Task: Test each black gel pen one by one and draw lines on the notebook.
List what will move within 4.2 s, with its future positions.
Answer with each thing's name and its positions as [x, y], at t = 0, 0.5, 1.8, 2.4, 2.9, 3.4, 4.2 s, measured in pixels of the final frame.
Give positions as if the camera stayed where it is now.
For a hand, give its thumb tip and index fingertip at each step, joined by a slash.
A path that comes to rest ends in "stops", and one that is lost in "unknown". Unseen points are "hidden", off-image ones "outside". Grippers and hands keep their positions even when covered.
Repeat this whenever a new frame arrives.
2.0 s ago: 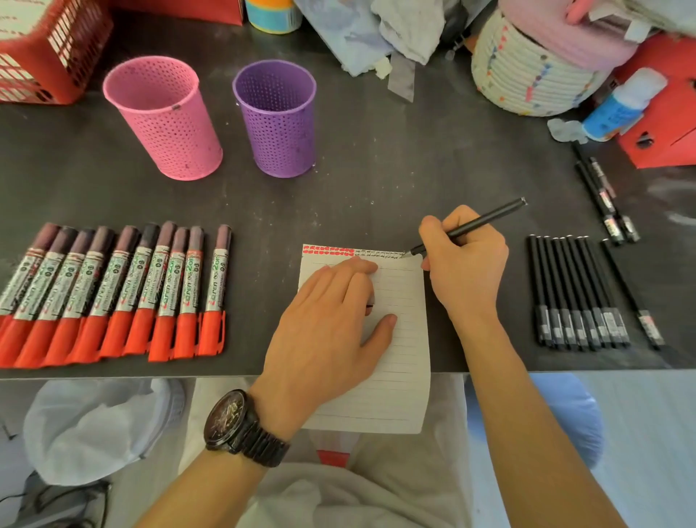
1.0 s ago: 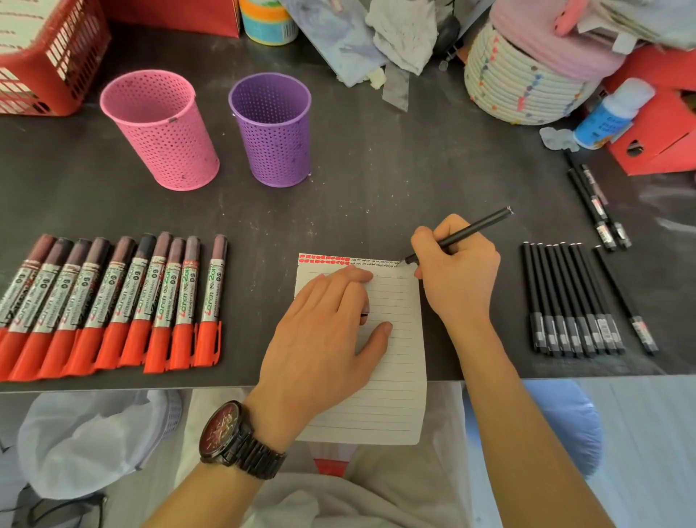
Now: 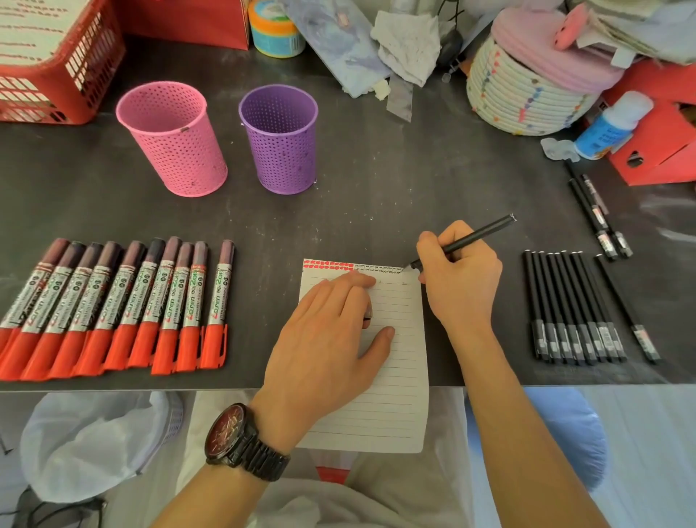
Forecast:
black gel pen: [461, 243] [486, 241] [421, 286] [410, 287] [648, 259] [673, 305] [627, 309]
left hand: [396, 329]/[369, 321] [364, 305]/[364, 310] [372, 311]/[367, 292] [370, 313]/[370, 300] [374, 319]/[367, 304] stops
right hand: [430, 229]/[435, 258] [466, 222]/[442, 241] [413, 272]/[402, 286] [369, 295]/[374, 295] [587, 269]/[601, 279] [638, 315]/[658, 302] [624, 303]/[616, 297]

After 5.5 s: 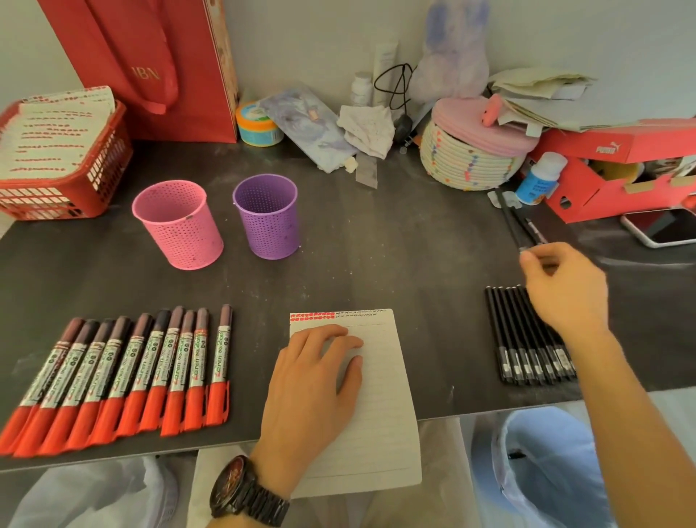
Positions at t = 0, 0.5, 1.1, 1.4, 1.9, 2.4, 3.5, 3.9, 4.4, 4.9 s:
black gel pen: [513, 229] [343, 311] [392, 343] [456, 310] [434, 284] [427, 290] [428, 291] [428, 291] [444, 286] [415, 321]
left hand: [356, 359]/[355, 344] [341, 341]/[349, 329] [376, 355]/[353, 351] [373, 358]/[356, 333] [372, 356]/[359, 331] [371, 355]/[358, 331] [370, 355]/[357, 331] [371, 355]/[359, 332] [332, 350]/[343, 311] [335, 340]/[340, 324]
right hand: [524, 255]/[524, 258] [350, 354]/[341, 343] [393, 331]/[383, 343] [444, 292]/[442, 317] [405, 265]/[403, 288] [392, 276]/[400, 300] [394, 280]/[400, 302] [396, 280]/[401, 302] [421, 262]/[412, 283] [406, 312]/[400, 324]

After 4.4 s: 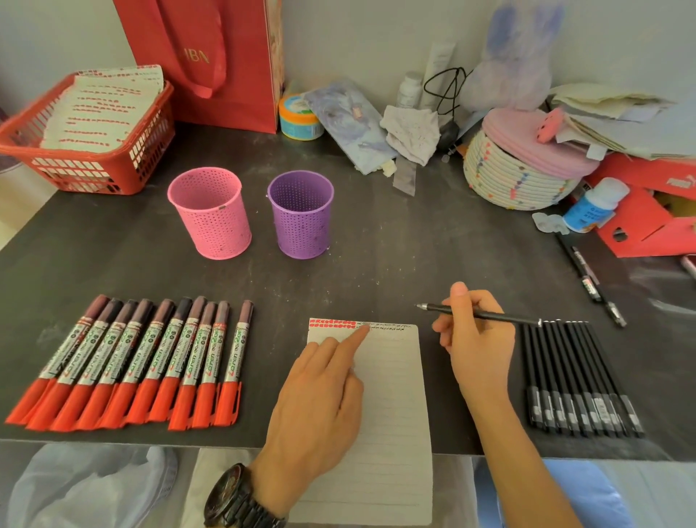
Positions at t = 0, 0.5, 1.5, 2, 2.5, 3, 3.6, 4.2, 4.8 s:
black gel pen: [480, 315] [446, 348] [440, 359] [408, 365] [433, 348] [669, 345] [644, 385] hidden hidden
black gel pen: [579, 268] [579, 268] [579, 268] [579, 268] [579, 268] [579, 268] [579, 268] [579, 268] [565, 253]
left hand: [351, 367]/[366, 325] [355, 356]/[362, 339] [362, 368]/[367, 345] [368, 377]/[373, 353] [366, 376]/[377, 335] [367, 374]/[372, 363] [368, 380]/[372, 363] [368, 381]/[376, 368] [373, 373]/[378, 361]
right hand: [456, 285]/[444, 305] [436, 339]/[427, 349] [429, 353]/[423, 351] [395, 360]/[393, 358] [395, 353]/[396, 342] [630, 355]/[666, 333] [623, 382]/[618, 370] [595, 295]/[606, 285] [571, 270]/[585, 274]

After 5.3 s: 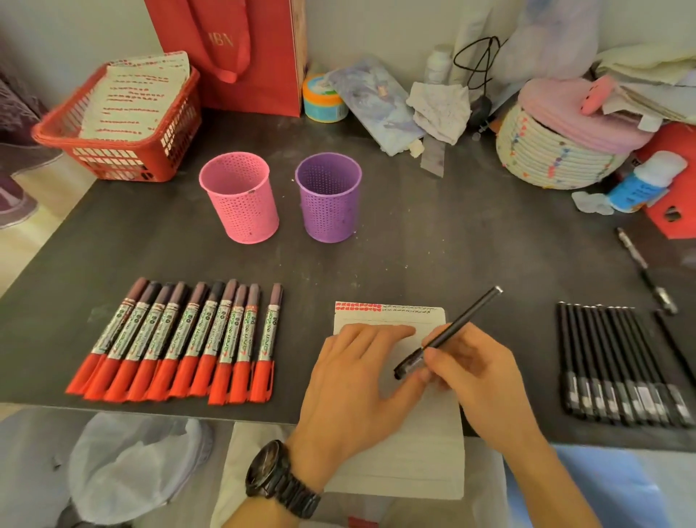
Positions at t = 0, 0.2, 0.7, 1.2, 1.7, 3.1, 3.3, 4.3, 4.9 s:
black gel pen: [448, 332] [455, 341] [463, 348] [491, 290] [492, 295] [503, 335] [482, 337] [536, 333] [551, 348]
left hand: [426, 365]/[412, 331] [412, 358]/[409, 342] [433, 370]/[384, 388] [427, 374]/[401, 328] [426, 373]/[398, 331] [405, 349]/[405, 341] [408, 354]/[409, 343] [414, 370]/[407, 347] [420, 364]/[413, 340]
right hand: [426, 350]/[421, 339] [428, 339]/[419, 337] [447, 340]/[433, 351] [451, 263]/[462, 294] [459, 286]/[465, 300] [466, 299]/[462, 339] [438, 309]/[445, 339] [528, 331]/[555, 325] [645, 268]/[642, 269]

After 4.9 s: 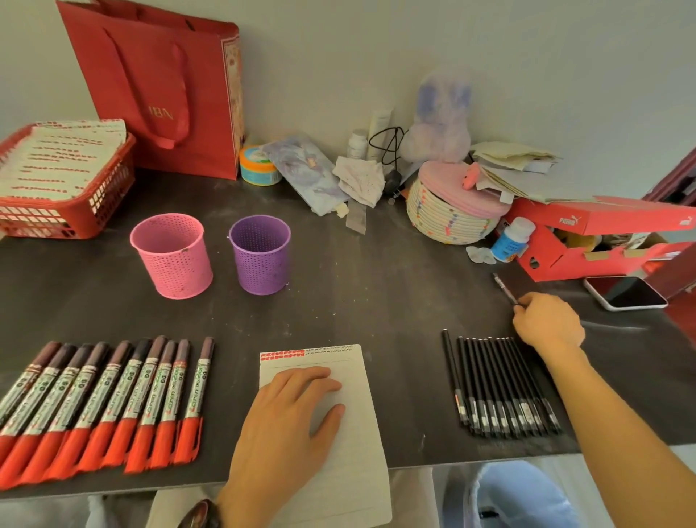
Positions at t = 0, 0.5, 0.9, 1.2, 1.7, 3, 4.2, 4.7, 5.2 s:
black gel pen: [557, 384] [557, 384] [557, 384] [557, 384] [557, 384] [557, 384] [557, 384] [557, 384] [550, 366]
clear-barrel gel pen: [515, 302] [416, 325] [357, 371] [353, 373] [407, 319] [399, 324] [439, 368] [491, 360] hidden
left hand: [345, 402]/[341, 382] [351, 403]/[340, 369] [332, 389]/[320, 414] [342, 393]/[308, 429] [341, 407]/[317, 414] [348, 413]/[317, 420] [368, 382]/[359, 363] [468, 397]/[446, 367] [494, 364]/[445, 342]
right hand: [519, 305]/[518, 306] [405, 336]/[401, 330] [339, 376]/[338, 383] [351, 373]/[341, 382] [384, 302]/[374, 311] [371, 322]/[377, 341] [419, 362]/[402, 366] [469, 350]/[456, 382] [513, 362]/[549, 370]

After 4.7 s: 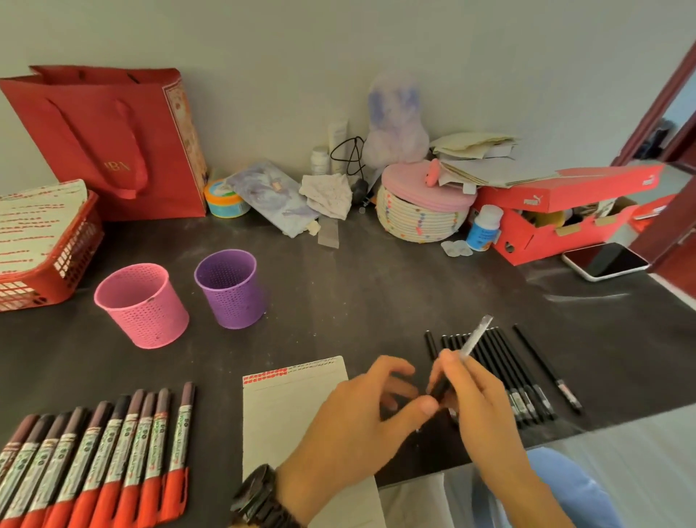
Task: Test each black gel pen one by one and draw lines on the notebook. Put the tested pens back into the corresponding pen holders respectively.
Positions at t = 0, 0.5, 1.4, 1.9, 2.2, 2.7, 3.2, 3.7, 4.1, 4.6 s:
black gel pen: [547, 368] [536, 350] hidden hidden hidden hidden hidden hidden hidden hidden
bunch of black gel pens: hidden [461, 384] [412, 334] [383, 316] [382, 317] [205, 241] [202, 246] [220, 256] [210, 270] [210, 270]
bunch of black gel pens: hidden [512, 376] [504, 361] [461, 317] [452, 324] [348, 246] [261, 231] [245, 255] [236, 264] [236, 264]
left hand: [440, 403]/[422, 372] [480, 358]/[429, 343] [432, 319]/[425, 314] [407, 295]/[401, 316] [398, 292]/[399, 320] [176, 184]/[211, 203] [188, 195]/[210, 207] [201, 191]/[214, 187] [48, 223]/[74, 208] [61, 441]/outside
right hand: [443, 351]/[433, 387] [497, 352]/[538, 353] [479, 343]/[487, 344] [430, 298]/[441, 314] [426, 303]/[433, 325] [333, 200]/[328, 221] [234, 189]/[224, 195] [230, 197]/[220, 197] [250, 253]/[249, 248] [93, 434]/[188, 398]

